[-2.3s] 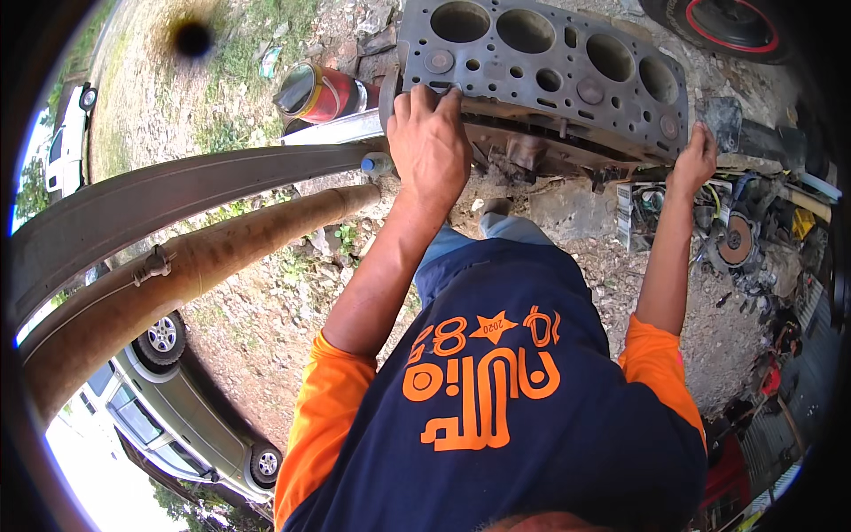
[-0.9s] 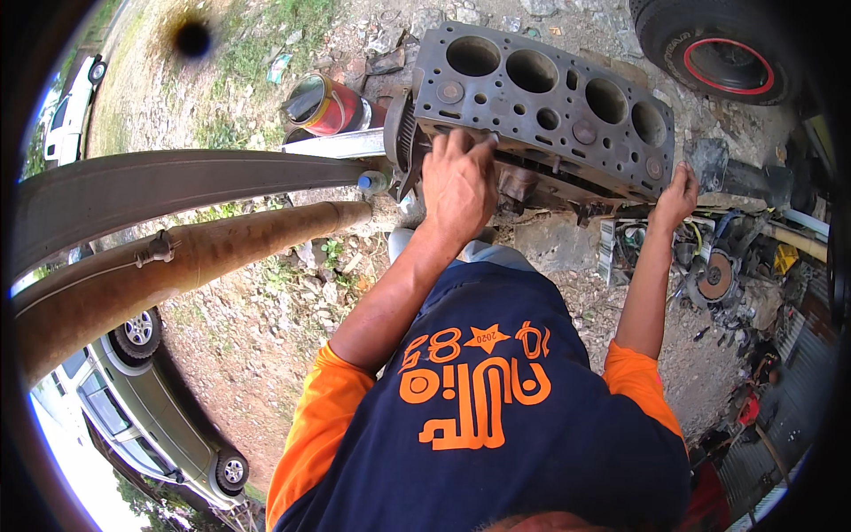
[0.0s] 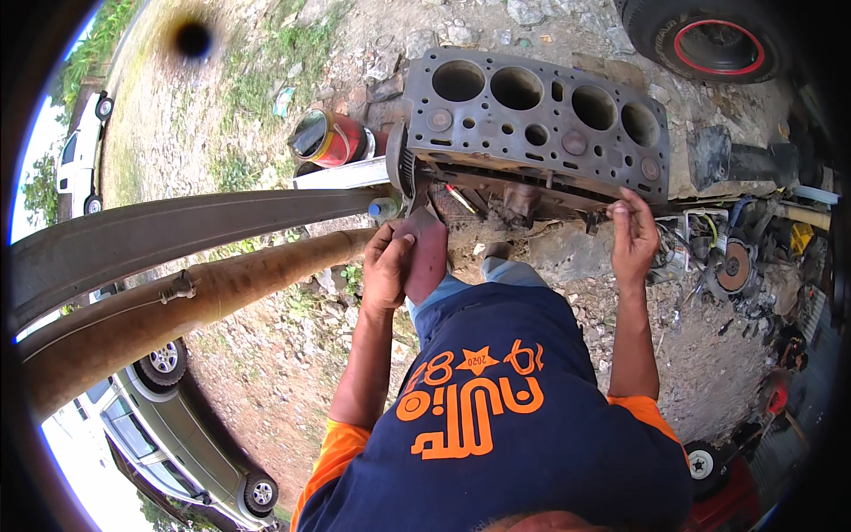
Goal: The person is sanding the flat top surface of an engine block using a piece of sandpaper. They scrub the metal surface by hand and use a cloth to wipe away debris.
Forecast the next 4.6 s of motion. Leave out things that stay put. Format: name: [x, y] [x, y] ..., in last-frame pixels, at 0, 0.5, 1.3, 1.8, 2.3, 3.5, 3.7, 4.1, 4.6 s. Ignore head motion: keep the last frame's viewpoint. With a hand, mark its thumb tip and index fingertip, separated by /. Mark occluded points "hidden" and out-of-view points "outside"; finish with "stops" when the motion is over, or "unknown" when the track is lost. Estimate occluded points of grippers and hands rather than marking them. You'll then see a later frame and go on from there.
reddish sandpaper with pale backing: [424, 255] [521, 243] [560, 152] [516, 139] [499, 134] [478, 132] [485, 137] stops
left hand: [409, 233]/[415, 224] [511, 230]/[515, 223] [148, 332]/[143, 358] [138, 341]/[141, 356] [138, 355]/[139, 357] [140, 350]/[132, 355] [140, 348]/[130, 355] [142, 351]/[134, 358] [139, 348]/[139, 354]
right hand: [619, 208]/[621, 189] [545, 250]/[531, 219] [567, 180]/[557, 161] [513, 177]/[497, 150] [502, 167]/[481, 151] [465, 168]/[449, 148] [472, 171]/[457, 151] [492, 148]/[494, 135] [474, 160]/[468, 147]

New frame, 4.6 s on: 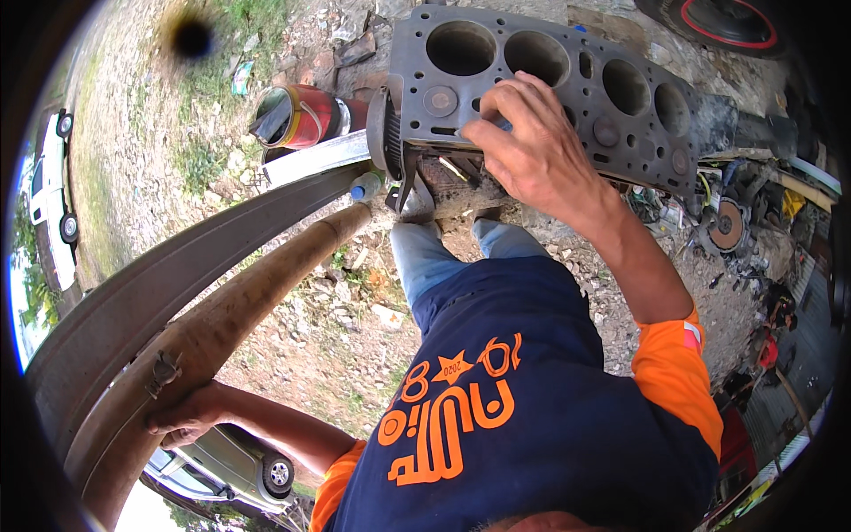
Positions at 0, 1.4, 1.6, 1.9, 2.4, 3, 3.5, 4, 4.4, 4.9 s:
reddish sandpaper with pale backing: [505, 122] [452, 131] [456, 130] [473, 125] [477, 125] [474, 123] [478, 121] [480, 128] [475, 123] [484, 124]
left hand: [142, 420]/[143, 416] [156, 440]/[150, 418] [156, 440]/[150, 419] [153, 437]/[145, 421] [151, 430]/[147, 420] [149, 426]/[143, 424] stops
right hand: [484, 148]/[477, 134] [453, 146]/[429, 132] [453, 148]/[431, 133] [439, 148]/[416, 134] [437, 146]/[421, 129] [433, 150]/[420, 134] [436, 153]/[422, 133] [452, 150]/[436, 133] [426, 149]/[415, 131] [431, 147]/[421, 125]

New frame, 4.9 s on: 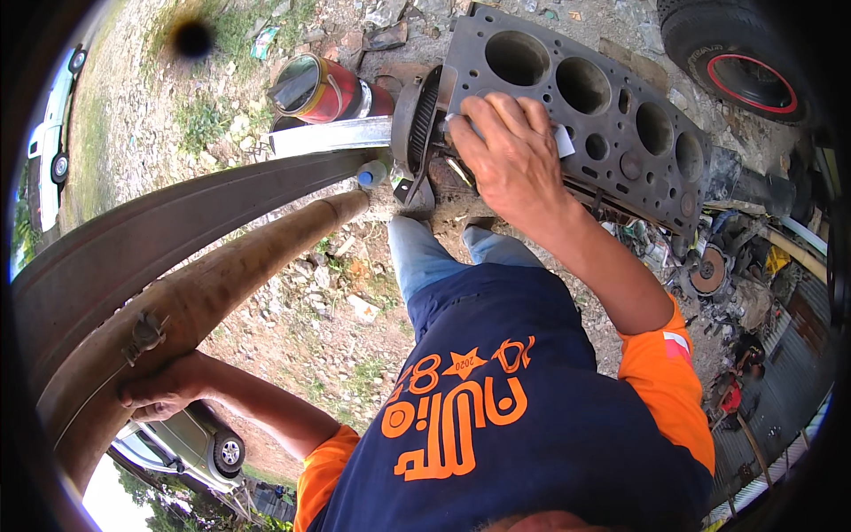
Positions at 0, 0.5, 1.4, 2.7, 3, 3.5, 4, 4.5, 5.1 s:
reddish sandpaper with pale backing: [525, 137] [527, 148] [523, 130] [524, 123] [523, 130] [529, 122] [532, 125] [532, 115] [525, 122]
left hand: [119, 390]/[109, 386] [118, 390]/[109, 385] [120, 392]/[117, 380] [120, 391]/[122, 378] stops
right hand: [470, 148]/[464, 125] [469, 160]/[464, 133] [466, 132]/[465, 110] [466, 131]/[467, 111] [467, 134]/[465, 115] [472, 127]/[472, 107] [474, 136]/[475, 121] [479, 121]/[477, 102] [470, 131]/[468, 114]

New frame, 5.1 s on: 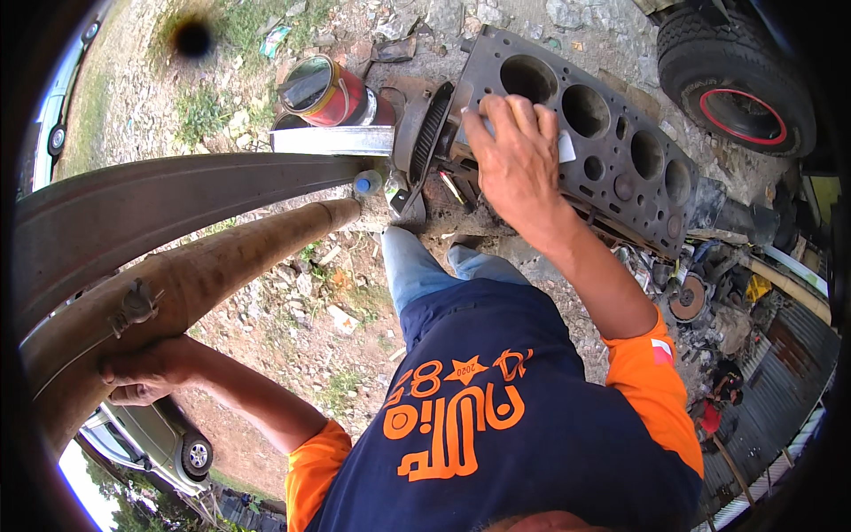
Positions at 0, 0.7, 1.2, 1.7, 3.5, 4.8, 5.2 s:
reddish sandpaper with pale backing: [531, 137] [538, 127] [532, 132] [531, 146] [533, 161] [543, 156] [541, 153]
right hand: [478, 141]/[477, 125] [484, 130]/[483, 116] [481, 134]/[479, 119] [478, 147]/[478, 131] [477, 167]/[475, 150] [488, 160]/[489, 137] [484, 153]/[487, 134]

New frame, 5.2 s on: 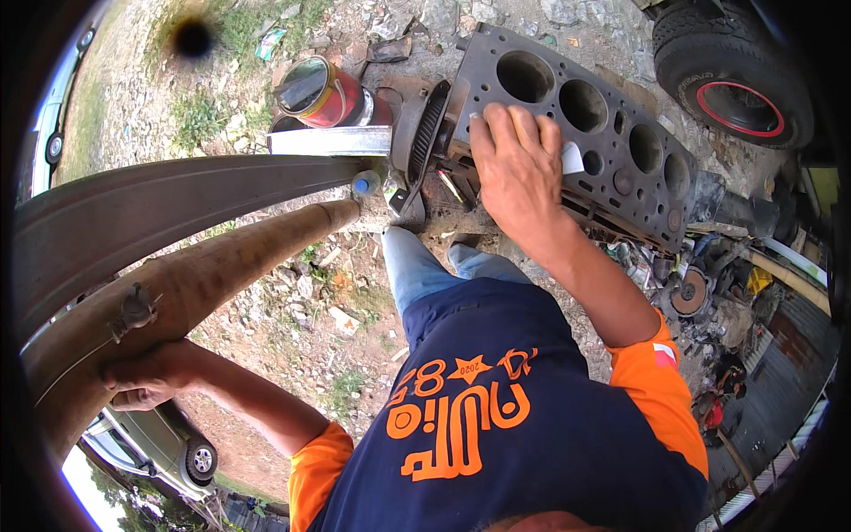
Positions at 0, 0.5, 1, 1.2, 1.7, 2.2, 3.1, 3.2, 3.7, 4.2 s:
reddish sandpaper with pale backing: [540, 149] [545, 133] [547, 130] [556, 153] [542, 139] [532, 122] [532, 121] [533, 143] [532, 135] [530, 123]
right hand: [483, 150]/[485, 131] [486, 148]/[486, 121] [488, 151]/[491, 126] [493, 157]/[489, 129] [494, 148]/[485, 124] [485, 139]/[478, 116] [480, 126]/[476, 104] stops

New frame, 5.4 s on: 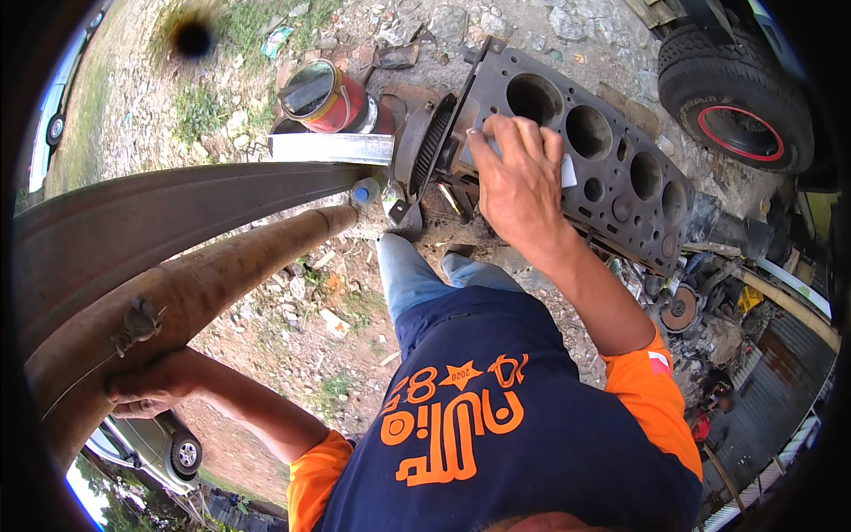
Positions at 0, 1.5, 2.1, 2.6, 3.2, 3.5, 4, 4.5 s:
reddish sandpaper with pale backing: [537, 160] [532, 169] [534, 160] [542, 144] [542, 109] [518, 121] [509, 117] [520, 91]
right hand: [486, 144]/[481, 124] [479, 166]/[475, 148] [490, 150]/[481, 138] [505, 143]/[487, 128] [520, 128]/[501, 123] [519, 130]/[498, 125] [514, 124]/[493, 120] [513, 112]/[502, 109]

